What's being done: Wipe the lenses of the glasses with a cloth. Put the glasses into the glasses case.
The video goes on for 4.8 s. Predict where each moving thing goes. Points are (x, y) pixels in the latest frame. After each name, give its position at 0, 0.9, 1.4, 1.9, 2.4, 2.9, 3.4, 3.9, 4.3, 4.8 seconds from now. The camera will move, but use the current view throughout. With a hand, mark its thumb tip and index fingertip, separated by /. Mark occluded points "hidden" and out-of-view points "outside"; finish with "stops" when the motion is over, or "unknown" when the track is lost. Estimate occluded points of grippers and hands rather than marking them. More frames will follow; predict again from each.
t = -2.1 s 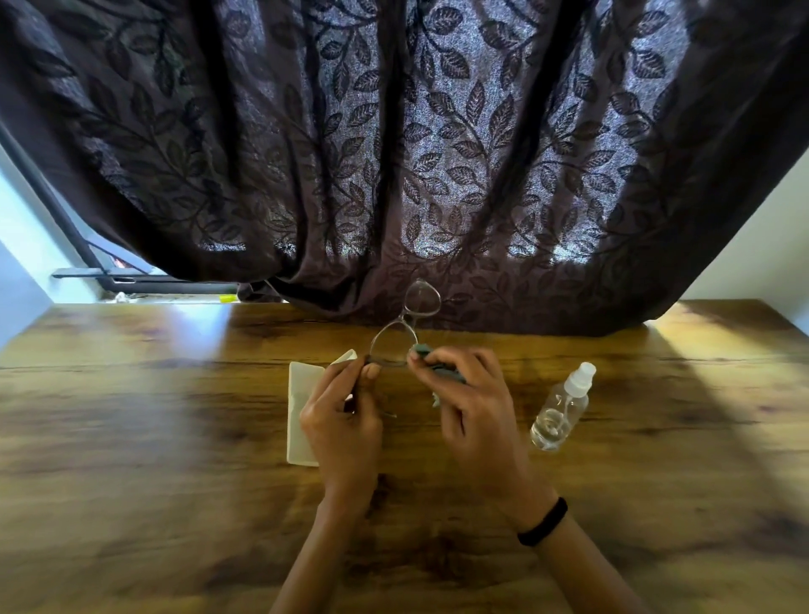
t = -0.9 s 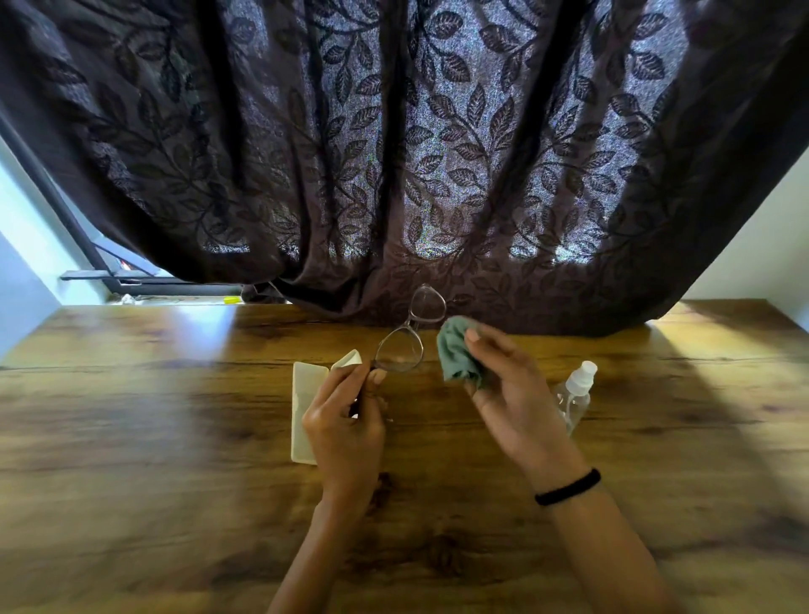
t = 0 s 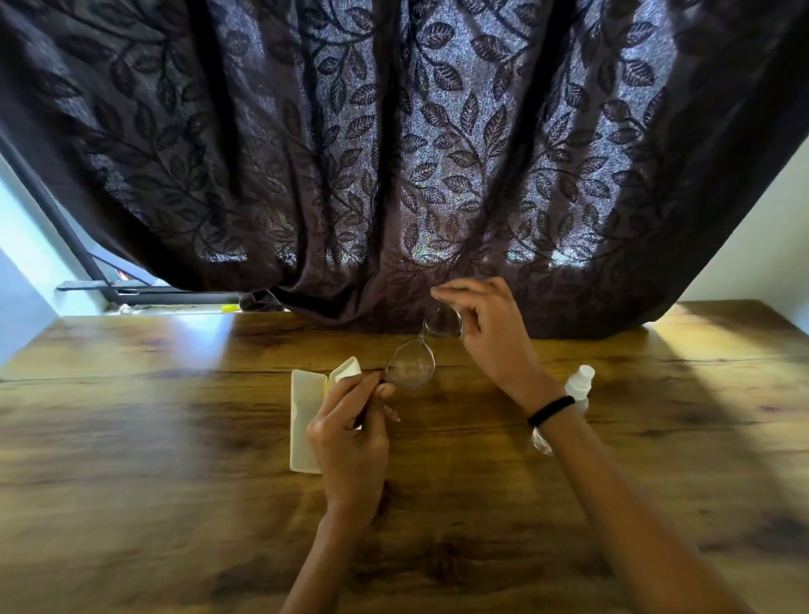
clear-framed glasses: (422, 339) (412, 332) (397, 325) (437, 360) (426, 393) (428, 402) (416, 395) (422, 398) (430, 403) (364, 393)
green cleaning cloth: hidden (442, 373) (479, 433) (483, 446) stops
left hand: (387, 385)/(390, 371) (378, 379)/(379, 364) (358, 373)/(360, 357) (359, 383)/(372, 360) (364, 384)/(354, 345) (376, 390)/(370, 359) (360, 385)/(351, 355) (368, 390)/(372, 361) (389, 419)/(399, 396) (349, 434)/(356, 420)
right hand: (466, 306)/(435, 289) (446, 361)/(419, 331) (471, 440)/(468, 392) (500, 303)/(475, 321) (482, 355)/(485, 341) (467, 377)/(460, 366) (467, 392)/(462, 374) (474, 389)/(472, 383) (472, 376)/(477, 366) (379, 347)/(370, 326)

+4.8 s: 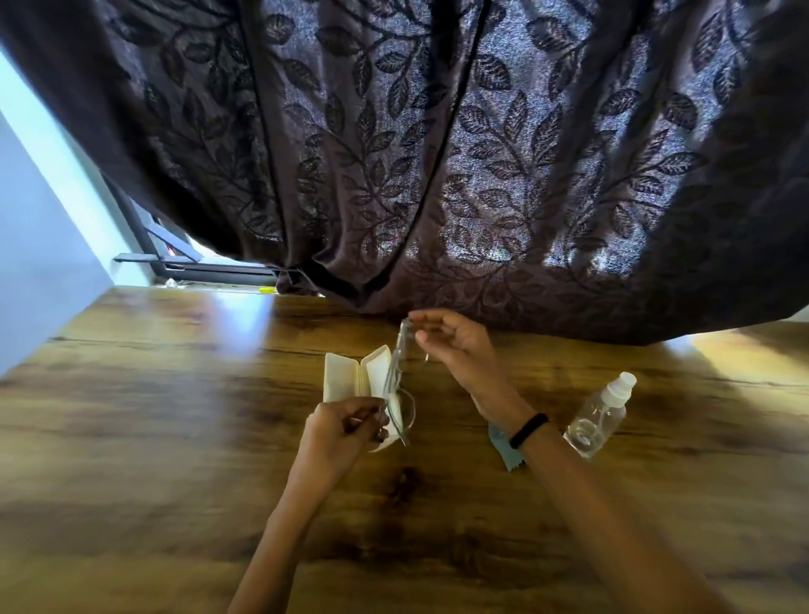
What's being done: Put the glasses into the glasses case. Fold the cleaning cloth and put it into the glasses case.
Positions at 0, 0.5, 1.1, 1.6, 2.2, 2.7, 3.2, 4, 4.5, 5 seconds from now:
clear-framed glasses: (397, 380) (365, 379) (385, 393) (390, 395) (390, 396) (389, 395) (385, 373) (378, 395) stops
green cleaning cloth: (506, 447) (506, 447) (506, 447) (506, 447) (506, 447) (506, 447) (506, 447) (505, 438) (510, 435) (492, 426)
translucent white glasses case: (362, 394) (362, 394) (363, 391) (367, 389) (367, 389) (366, 387) (362, 383) (390, 391) stops
left hand: (378, 419)/(386, 406) (369, 401)/(344, 378) (396, 437)/(366, 377) (392, 436)/(373, 376) (390, 439)/(371, 376) (390, 434)/(376, 375) (410, 421)/(396, 365) (507, 464)/(512, 424) (494, 429)/(501, 422) (500, 387)/(500, 382)
right hand: (414, 336)/(408, 315) (384, 340)/(364, 331) (408, 359)/(387, 348) (411, 362)/(396, 352) (405, 369)/(400, 355) (411, 354)/(404, 349) (454, 366)/(445, 358) (520, 447)/(511, 441) (509, 448)/(502, 428) (522, 390)/(504, 387)

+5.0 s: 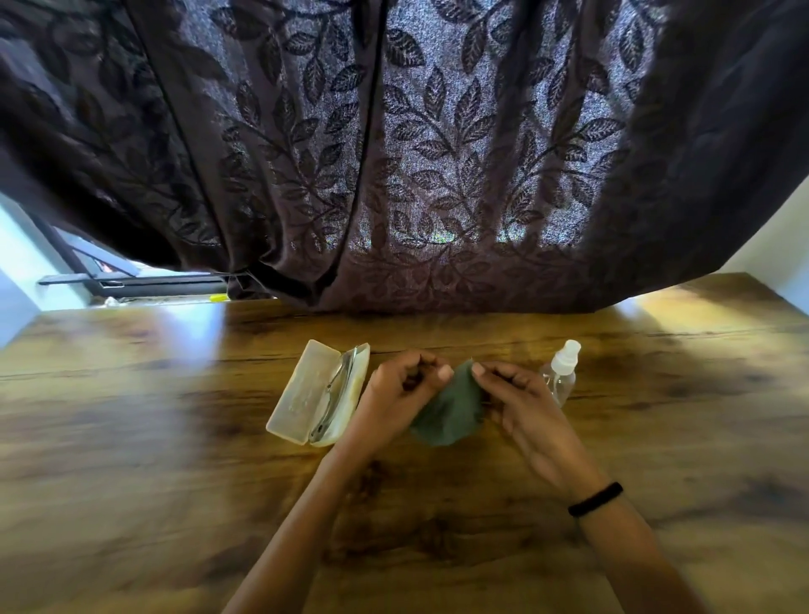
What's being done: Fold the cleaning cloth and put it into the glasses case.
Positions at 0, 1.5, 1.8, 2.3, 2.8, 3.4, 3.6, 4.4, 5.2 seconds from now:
green cleaning cloth: (450, 409) (436, 374) (431, 369) (423, 373) (425, 410) (433, 418) (434, 427) (433, 436) (435, 427)
left hand: (452, 370)/(453, 365) (375, 344)/(384, 342) (363, 338)/(363, 324) (367, 349)/(359, 329) (385, 375)/(385, 369) (393, 454)/(401, 447) (390, 467)/(393, 463) (388, 417)/(391, 414) (388, 416)/(389, 394)
right hand: (473, 371)/(457, 370) (506, 355)/(496, 355) (509, 348)/(501, 350) (478, 371)/(489, 347) (474, 385)/(465, 382) (500, 445)/(492, 432) (501, 464)/(494, 455) (484, 425)/(481, 420) (480, 404)/(483, 401)

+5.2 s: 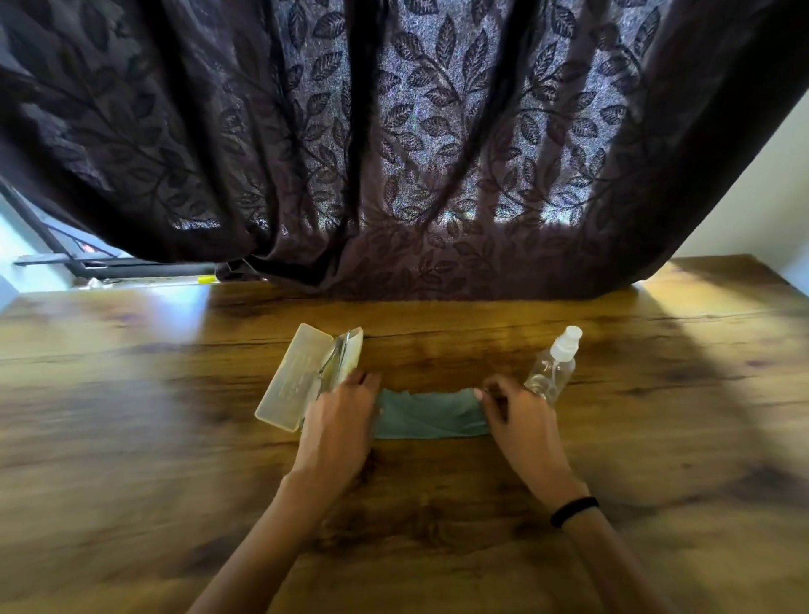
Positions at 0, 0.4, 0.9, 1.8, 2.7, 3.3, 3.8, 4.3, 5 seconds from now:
green cleaning cloth: (430, 414) (427, 414) (427, 415) (422, 430) (427, 422) (421, 423) (419, 421) (370, 432) (387, 426)
left hand: (381, 403)/(383, 380) (380, 439)/(389, 418) (362, 470)/(373, 445) (354, 506)/(374, 462) (377, 422)/(384, 388) (427, 454)/(439, 408) (382, 444)/(391, 405) (351, 453)/(360, 422) (355, 454)/(367, 425)
right hand: (476, 391)/(479, 387) (485, 419)/(486, 403) (493, 429)/(493, 418) (493, 453)/(475, 439) (481, 404)/(463, 397) (470, 408)/(470, 401) (445, 398)/(451, 390) (366, 408)/(360, 398) (400, 420)/(413, 423)

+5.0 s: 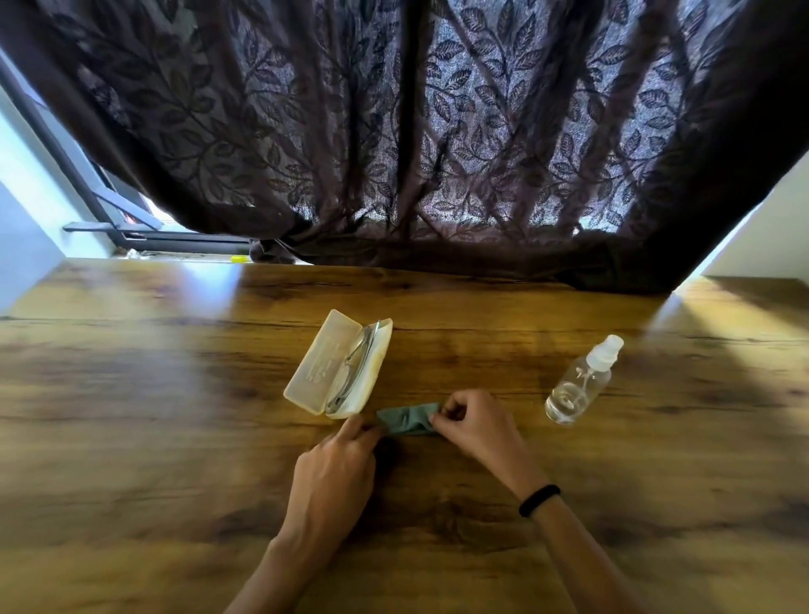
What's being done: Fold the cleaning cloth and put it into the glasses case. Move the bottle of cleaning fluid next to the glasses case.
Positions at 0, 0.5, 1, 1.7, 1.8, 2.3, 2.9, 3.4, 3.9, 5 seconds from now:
green cleaning cloth: (411, 419) (414, 400) (345, 349) (351, 372) (351, 374) (369, 375) (380, 365) hidden hidden hidden
translucent white glasses case: (339, 365) (339, 365) (339, 365) (339, 365) (339, 365) (350, 364) (363, 368) (375, 370) (381, 364) (373, 373)
left hand: (378, 443)/(392, 415) (413, 417)/(414, 363) (336, 370)/(334, 348) (335, 355)/(334, 353) (316, 345)/(316, 336) (326, 347)/(336, 329) (380, 364)/(348, 331) (397, 376)/(360, 322) (394, 370)/(368, 312) (462, 356)/(464, 314)
right hand: (424, 414)/(437, 418) (419, 394)/(427, 391) (356, 323)/(356, 321) (345, 339)/(350, 337) (349, 339)/(354, 336) (363, 375)/(370, 343) (385, 358)/(386, 330) (394, 353)/(396, 336) (391, 358)/(413, 327) (473, 318)/(472, 300)

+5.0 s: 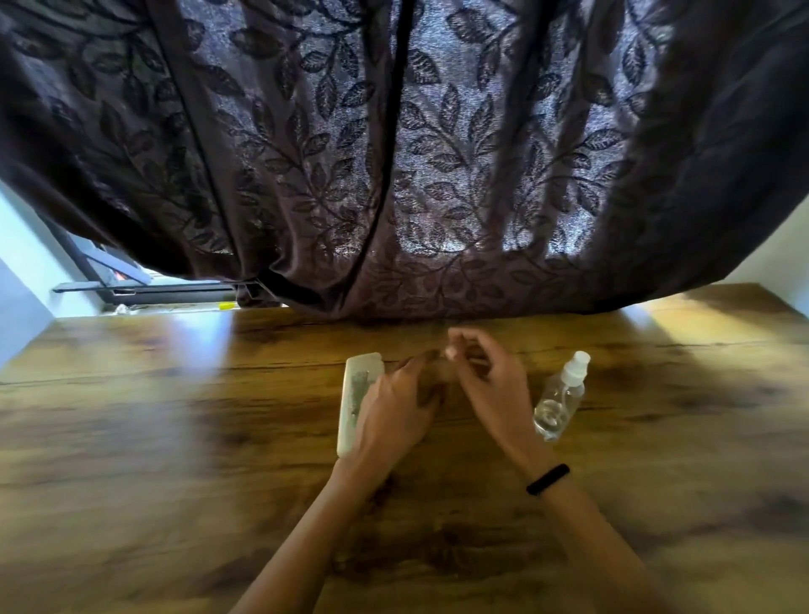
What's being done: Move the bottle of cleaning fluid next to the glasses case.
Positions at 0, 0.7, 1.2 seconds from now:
clear spray bottle: (560, 398) (550, 397) (421, 342)
left hand: (443, 384)/(442, 343) (546, 409)/(540, 372) (419, 355)/(416, 323)
right hand: (449, 346)/(448, 329) (565, 389)/(558, 387) (436, 335)/(427, 328)

